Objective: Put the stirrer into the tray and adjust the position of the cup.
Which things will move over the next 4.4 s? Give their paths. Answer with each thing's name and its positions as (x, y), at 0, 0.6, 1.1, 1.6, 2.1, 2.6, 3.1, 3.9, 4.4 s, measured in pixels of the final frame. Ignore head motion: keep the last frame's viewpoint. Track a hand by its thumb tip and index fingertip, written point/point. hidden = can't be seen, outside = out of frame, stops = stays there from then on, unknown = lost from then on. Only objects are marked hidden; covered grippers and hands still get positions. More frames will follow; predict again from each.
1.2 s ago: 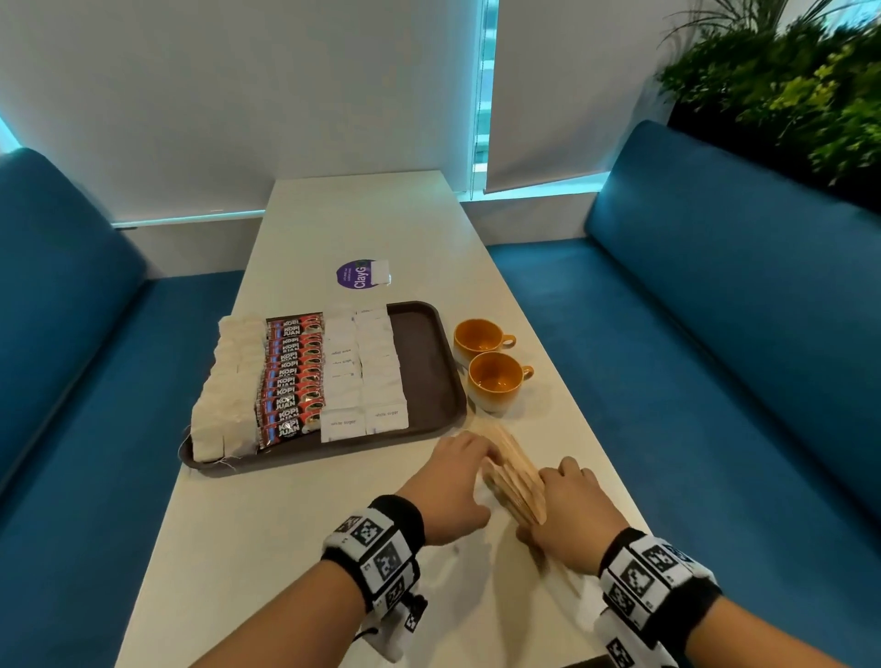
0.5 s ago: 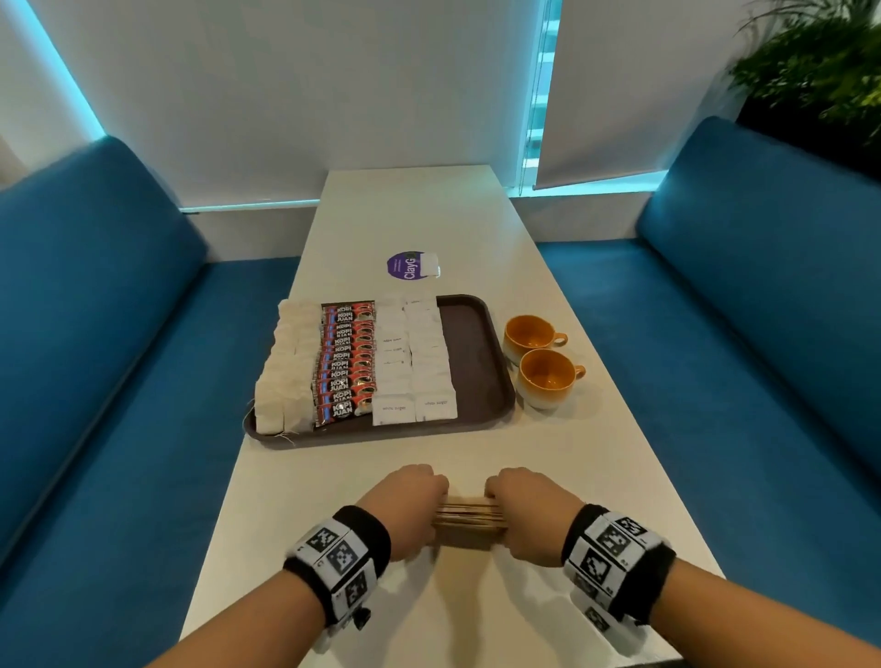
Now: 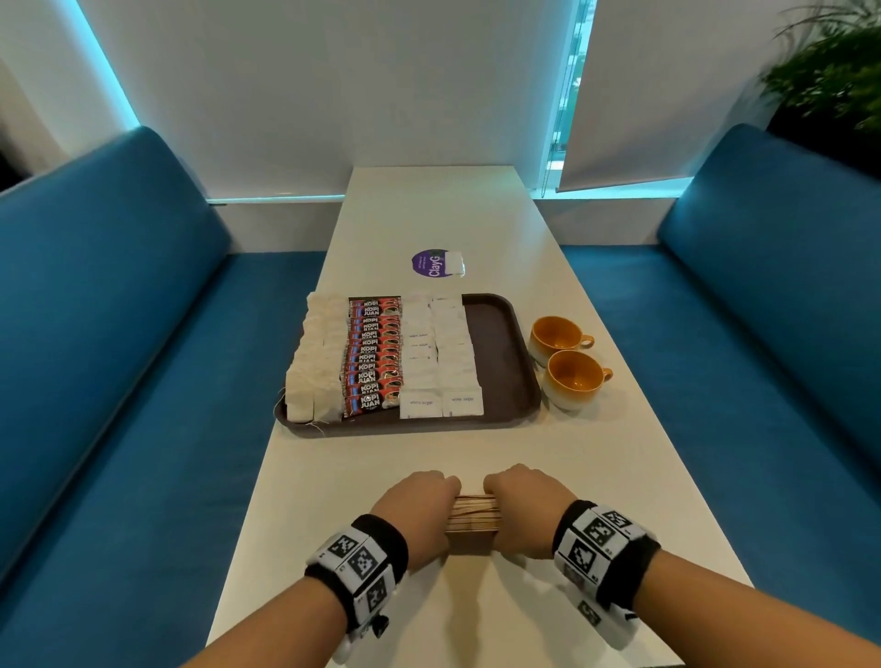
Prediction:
bundle of wooden stirrers: (472, 514) (480, 480) (439, 443) (434, 439) (457, 420) (481, 351) (495, 312) (475, 334) (480, 333)
left hand: (445, 524)/(453, 503) (457, 503)/(461, 489) (479, 463)/(463, 457) (473, 483)/(472, 467) (445, 494)/(453, 423) (492, 414)/(508, 416) (395, 405)/(398, 382) (374, 420)/(375, 408) (374, 422)/(374, 409)
right hand: (507, 536)/(497, 512) (487, 500)/(475, 467) (395, 383)/(396, 379) (396, 437)/(402, 383) (425, 412)/(431, 430) (462, 474)/(445, 467) (470, 311)/(487, 319) (485, 323)/(491, 328) (479, 335)/(491, 332)

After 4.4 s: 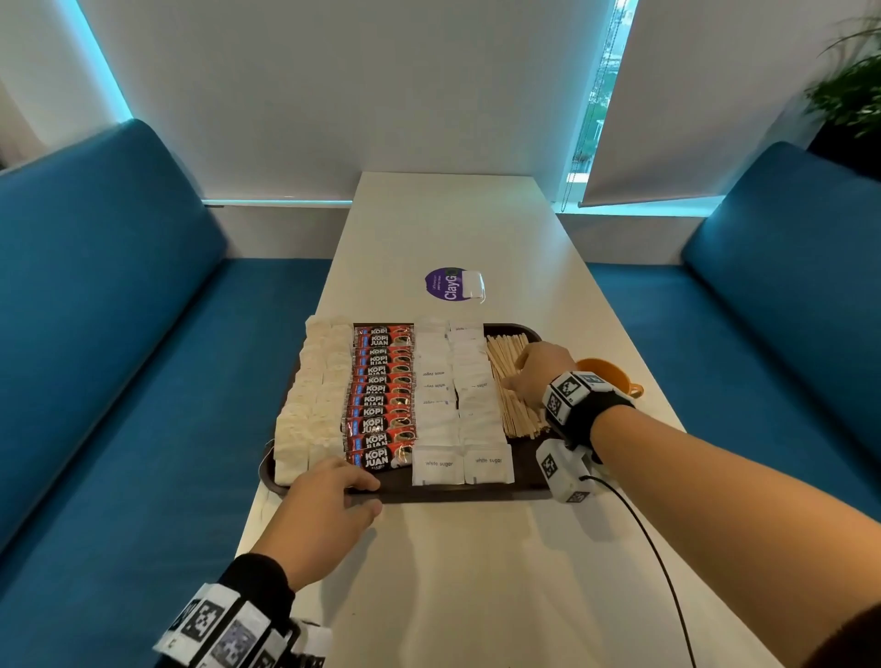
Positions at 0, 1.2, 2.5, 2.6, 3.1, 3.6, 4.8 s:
bundle of wooden stirrers: (515, 384) (507, 340) stops
orange cup: (602, 377) (602, 377) (602, 377) (602, 377) (585, 364) (556, 308) (554, 296)
orange cup: (624, 440) (624, 440) (624, 440) (624, 440) (569, 470) (499, 456) (545, 386)
left hand: (383, 495)/(383, 475) (288, 494)/(245, 441) (610, 488)/(638, 441) (608, 492)/(640, 441) (568, 487)/(568, 483) (492, 496)/(494, 474) (455, 444)/(473, 421)
right hand: (508, 379)/(521, 376) (557, 501)/(572, 467) (664, 398)/(629, 380) (647, 401)/(618, 386) (608, 373)/(606, 368) (574, 311)/(573, 306) (561, 415)/(570, 396)

